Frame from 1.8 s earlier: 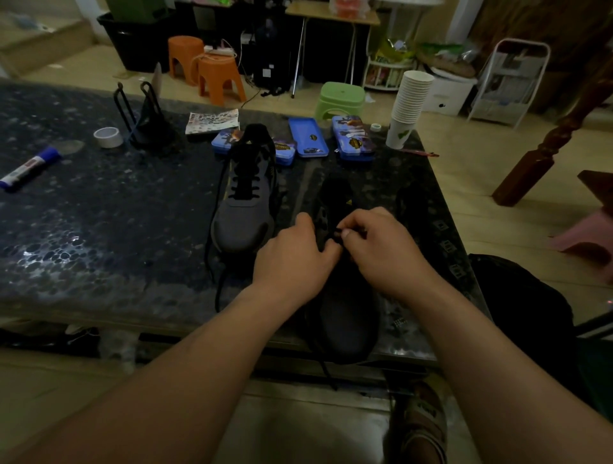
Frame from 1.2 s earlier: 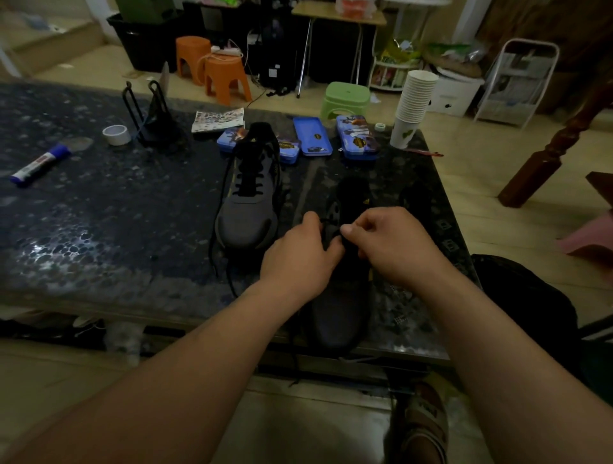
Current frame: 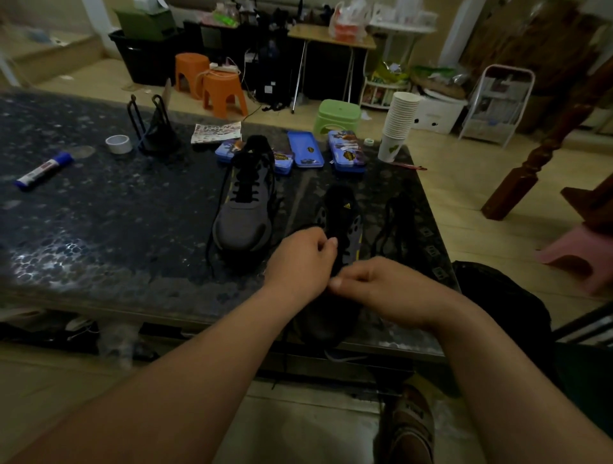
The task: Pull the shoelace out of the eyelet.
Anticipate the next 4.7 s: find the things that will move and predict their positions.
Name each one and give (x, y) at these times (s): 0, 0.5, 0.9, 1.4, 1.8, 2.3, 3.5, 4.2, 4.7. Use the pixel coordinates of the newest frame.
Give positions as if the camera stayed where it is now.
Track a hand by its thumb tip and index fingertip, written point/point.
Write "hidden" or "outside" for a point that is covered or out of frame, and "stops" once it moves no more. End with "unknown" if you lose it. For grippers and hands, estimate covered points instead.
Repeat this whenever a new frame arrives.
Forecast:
black shoelace: (336, 268) (333, 239) (336, 250) (339, 248) (343, 252) (355, 250) (341, 241) (323, 218) (333, 242)
left hand: (334, 235)/(321, 257) (345, 266)/(339, 279) (330, 251)/(319, 256) (334, 235)/(320, 236) (332, 224)/(319, 228) (347, 249)/(345, 231) (326, 196)/(331, 226) (313, 208)/(306, 218) (339, 247)/(337, 234)
right hand: (332, 278)/(333, 297) (332, 236)/(328, 248) (336, 238)/(333, 240) (336, 239)/(343, 252) (347, 245)/(350, 256) (360, 228)/(368, 242) (376, 228)/(370, 239) (347, 241)/(352, 238) (350, 244)/(356, 246)

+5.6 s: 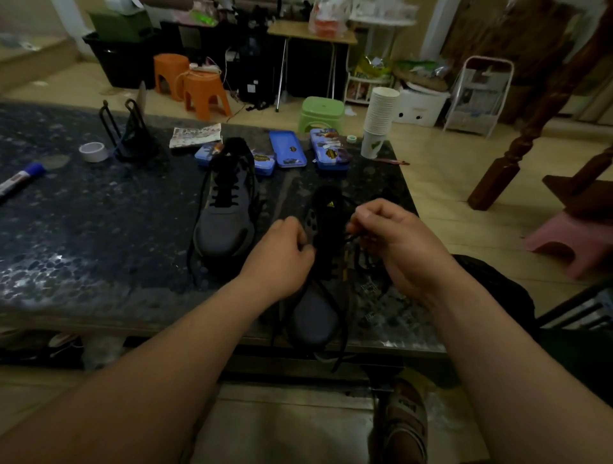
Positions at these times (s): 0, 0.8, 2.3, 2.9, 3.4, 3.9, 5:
black shoelace: (340, 239) (350, 229) (330, 254) (318, 243) (317, 245) (320, 240) (326, 246)
left hand: (307, 246)/(302, 244) (329, 266)/(311, 250) (321, 250)/(319, 242) (320, 244)/(315, 244) (313, 241)/(311, 240) (310, 241)/(305, 235) (312, 246)/(301, 244)
right hand: (354, 210)/(351, 222) (375, 200)/(368, 210) (341, 246)/(346, 261) (333, 237)/(341, 257) (344, 243)/(344, 255) (336, 228)/(336, 243) (342, 244)/(352, 268)

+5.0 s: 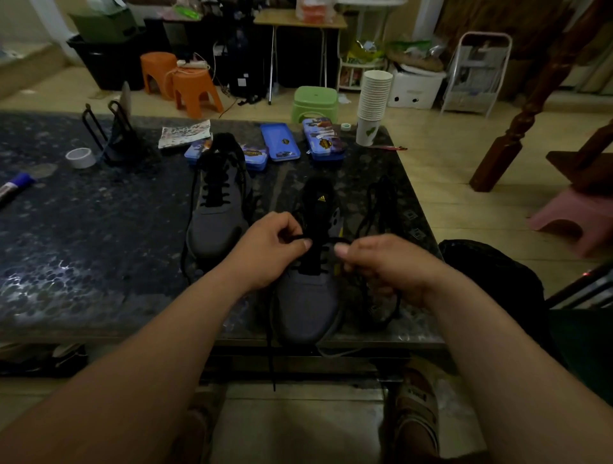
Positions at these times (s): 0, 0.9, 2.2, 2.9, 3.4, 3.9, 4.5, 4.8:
dark gray sneaker: (312, 264) (310, 268) (324, 267) stops
black shoelace: (323, 241) (305, 250) (291, 251) (326, 248) (323, 250) (322, 262) (324, 265) (325, 256)
left hand: (308, 242)/(297, 241) (296, 244)/(279, 261) (250, 250)/(234, 244) (258, 232)/(234, 218) (334, 276)/(302, 243) (319, 275)/(293, 241) (316, 276)/(294, 251) (321, 271)/(300, 254)
right hand: (338, 239)/(350, 263) (312, 256)/(330, 259) (331, 251)/(350, 268) (348, 247)/(352, 266) (331, 252)/(337, 247) (324, 265)/(328, 283) (331, 271)/(344, 281) (329, 240)/(342, 266)

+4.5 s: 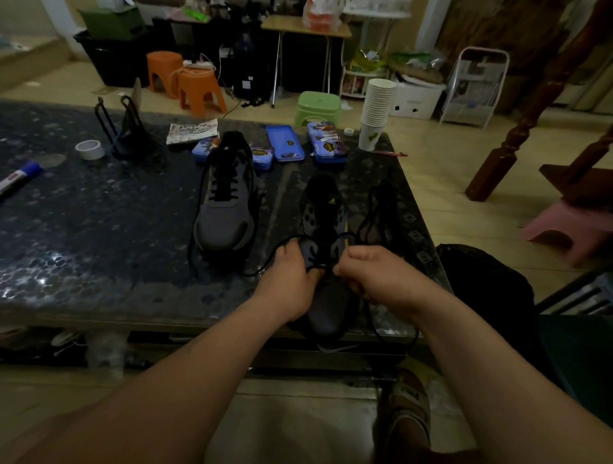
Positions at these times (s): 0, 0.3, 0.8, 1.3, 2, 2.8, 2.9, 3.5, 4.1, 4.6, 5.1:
dark gray sneaker: (325, 258) (326, 259) (328, 255) (316, 255) (307, 254) (308, 256) (309, 255) (311, 257) (303, 259) (306, 259) (309, 260)
black shoelace: (329, 258) (328, 251) (341, 256) (327, 252) (313, 251) (328, 268) (321, 251) (332, 259) (302, 246) stops
left hand: (319, 270)/(298, 246) (324, 266)/(304, 249) (316, 259)/(301, 242) (301, 258)/(291, 256) (292, 258)/(278, 235) (293, 259)/(281, 238) (294, 260)/(282, 239) (303, 256)/(285, 226) (303, 268)/(290, 233) stops
right hand: (335, 265)/(347, 273) (333, 235)/(345, 261) (356, 261)/(372, 272) (331, 251)/(345, 264) (315, 249)/(329, 264) (326, 276)/(348, 296) (317, 244)/(335, 267) (337, 251)/(350, 256) (302, 241)/(311, 249) (298, 244)/(309, 253) (296, 239)/(310, 257)

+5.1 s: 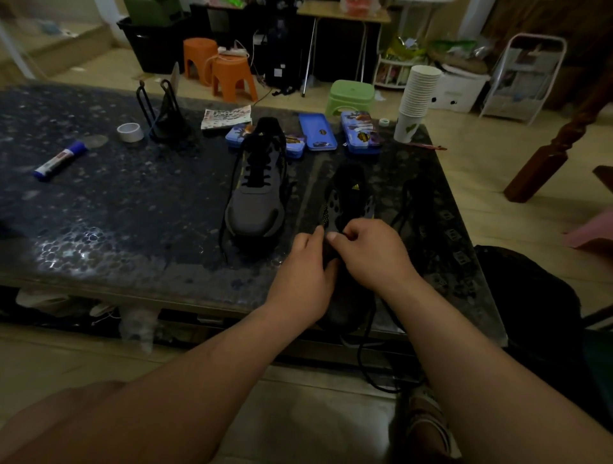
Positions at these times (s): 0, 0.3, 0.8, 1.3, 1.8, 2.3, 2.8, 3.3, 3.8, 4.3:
black shoelace: (332, 239) (340, 245) (331, 258) (342, 241) (322, 259) (331, 244) (340, 247) (343, 252) (343, 249) (319, 253)
left hand: (334, 255)/(319, 223) (331, 257)/(315, 225) (329, 264)/(327, 238) (334, 225)/(318, 238) (297, 215)/(302, 213) (319, 210)/(319, 218) (326, 219)/(321, 235) (337, 239)/(315, 249) (335, 235)/(316, 244) (298, 200)/(282, 204)
right hand: (329, 230)/(342, 249) (332, 241)/(342, 265) (323, 262)/(337, 276) (340, 240)/(350, 271) (355, 235)/(372, 252) (355, 239)/(373, 258) (354, 240)/(373, 257) (354, 240)/(373, 257) (360, 234)/(373, 257) (358, 240)/(370, 259)

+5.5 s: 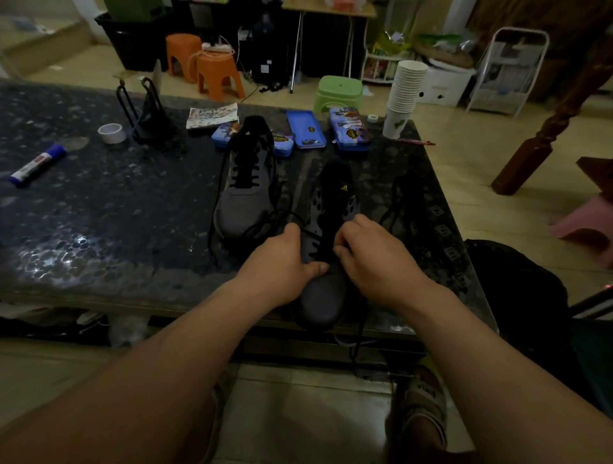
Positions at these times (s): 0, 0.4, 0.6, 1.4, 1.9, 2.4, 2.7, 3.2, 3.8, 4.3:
black shoelace: (328, 243) (333, 243) (333, 244) (335, 263) (336, 261) (336, 249) (338, 260) (344, 246) (348, 254) (344, 247)
right hand: (335, 247)/(337, 245) (337, 245)/(346, 267) (338, 247)/(352, 268) (334, 275)/(345, 288) (340, 264)/(352, 278) (339, 242)/(351, 259) (339, 260)/(354, 281) (348, 242)/(363, 257) (350, 266)/(367, 278) (351, 247)/(360, 263)

